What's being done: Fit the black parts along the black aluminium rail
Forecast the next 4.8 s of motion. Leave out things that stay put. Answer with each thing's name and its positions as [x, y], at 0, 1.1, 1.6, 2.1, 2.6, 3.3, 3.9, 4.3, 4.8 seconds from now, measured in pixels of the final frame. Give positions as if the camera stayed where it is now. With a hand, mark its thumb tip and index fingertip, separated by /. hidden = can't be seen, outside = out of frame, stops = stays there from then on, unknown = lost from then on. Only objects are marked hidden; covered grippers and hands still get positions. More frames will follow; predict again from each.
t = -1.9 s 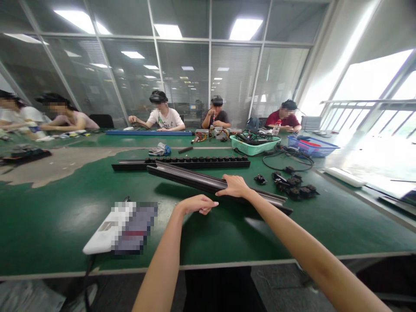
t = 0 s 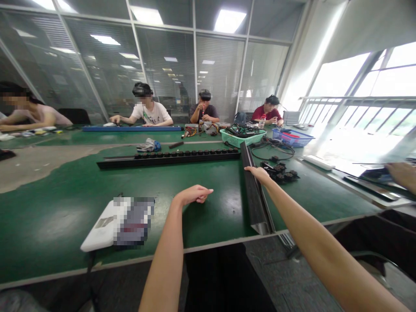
empty black aluminium rail: [252, 179] [266, 172] [271, 170] [278, 168] stops
black rail with row of parts: [174, 159] [174, 159] [174, 159] [174, 159] [174, 159] [174, 159] [178, 163] [183, 170] [187, 172]
black plastic socket part: [235, 150] [235, 150] [235, 150] [235, 150] [235, 150] [235, 150] [239, 155] [253, 165] [259, 166]
black plastic socket part: [236, 151] [236, 151] [236, 151] [236, 151] [236, 151] [236, 151] [232, 155] [246, 165] [253, 167]
black plastic socket part: [230, 152] [230, 152] [230, 152] [230, 152] [230, 152] [230, 152] [224, 154] [237, 163] [241, 163]
right hand: [245, 168]/[251, 172] [259, 174]/[269, 172] [265, 174]/[277, 169] [271, 172]/[282, 169] [275, 170]/[286, 166] [205, 159]/[206, 150] [207, 165]/[204, 158] [216, 174]/[212, 164] [223, 170]/[224, 153]

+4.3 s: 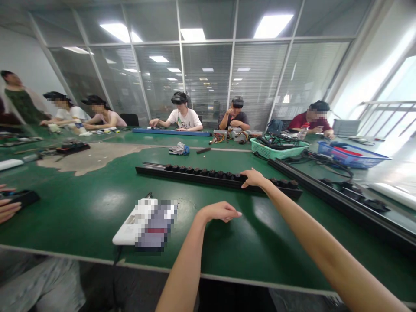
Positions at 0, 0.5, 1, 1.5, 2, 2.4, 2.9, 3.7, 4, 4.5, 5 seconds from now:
black rail with row of parts: [209, 179] [213, 183] [215, 182] [210, 180] [204, 183] [204, 185] [205, 188] stops
black plastic socket part: [293, 185] [303, 189] [303, 187] [294, 182] [289, 181] [298, 185] [298, 187] stops
black plastic socket part: [283, 184] [293, 188] [291, 186] [284, 181] [279, 180] [286, 184] [287, 186] stops
left hand: [247, 216]/[229, 219] [244, 209]/[231, 219] [231, 184]/[222, 171] [228, 181]/[219, 174] [225, 183]/[215, 176] [223, 186]/[215, 178] [224, 188]/[215, 180] stops
right hand: [243, 187]/[239, 175] [252, 184]/[256, 165] [295, 183]/[307, 188] [287, 185]/[299, 181] [283, 185]/[293, 179] [294, 185]/[295, 182] [295, 190]/[295, 185] [294, 187]/[294, 185] [295, 189]/[295, 187] [295, 189]/[295, 187] [297, 190]/[298, 185]

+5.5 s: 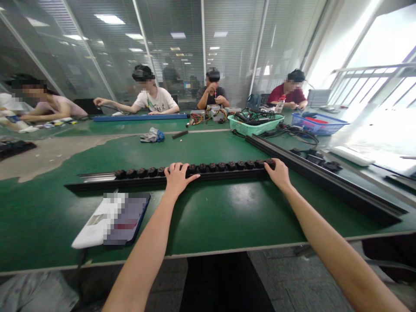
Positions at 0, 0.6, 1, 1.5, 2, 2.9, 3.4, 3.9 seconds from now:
black plastic socket part: [270, 163] [272, 163] [273, 163] [274, 163] [278, 163] [289, 162] [290, 166] hidden
right hand: [265, 163]/[269, 159] [265, 162]/[268, 162] [266, 162]/[269, 162] [265, 162]/[269, 163] [269, 161]/[273, 162] [281, 161]/[285, 162] [282, 168]/[288, 166] [273, 161]/[273, 157]

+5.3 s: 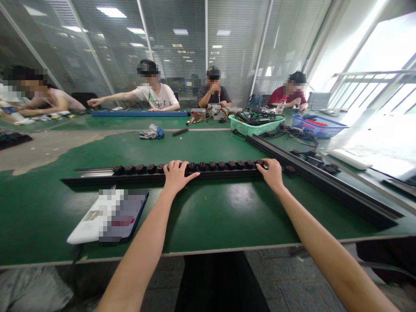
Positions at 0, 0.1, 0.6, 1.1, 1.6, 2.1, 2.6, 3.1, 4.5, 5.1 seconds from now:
black plastic socket part: [262, 164] [262, 164] [263, 164] [262, 164] [265, 164] [266, 164] [267, 164] [268, 164] [273, 164] [275, 163]
right hand: [258, 164]/[259, 162] [258, 163]/[260, 162] [259, 163]/[260, 162] [259, 163]/[260, 161] [261, 163]/[262, 161] [262, 163]/[263, 161] [263, 163]/[264, 161] [263, 163]/[265, 162] [267, 162]/[268, 161] [269, 161]/[270, 161]

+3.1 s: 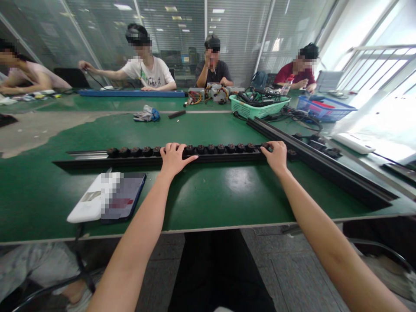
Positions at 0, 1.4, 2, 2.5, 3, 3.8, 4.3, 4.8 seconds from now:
black plastic socket part: [268, 147] [273, 147] [274, 146] [276, 146] [277, 146] [280, 147] stops
right hand: [263, 147]/[264, 146] [267, 145]/[268, 145] [269, 145]/[270, 144] [271, 145]/[272, 144] [272, 145]/[273, 144] [274, 144]/[276, 144] [275, 144]/[277, 144] [278, 146]/[279, 145]

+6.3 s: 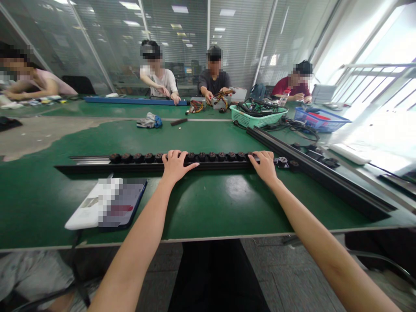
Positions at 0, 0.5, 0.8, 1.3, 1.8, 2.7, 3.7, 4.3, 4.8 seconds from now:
black plastic socket part: [252, 157] [254, 156] [254, 156] [255, 157] [256, 156] [259, 157] [260, 157] stops

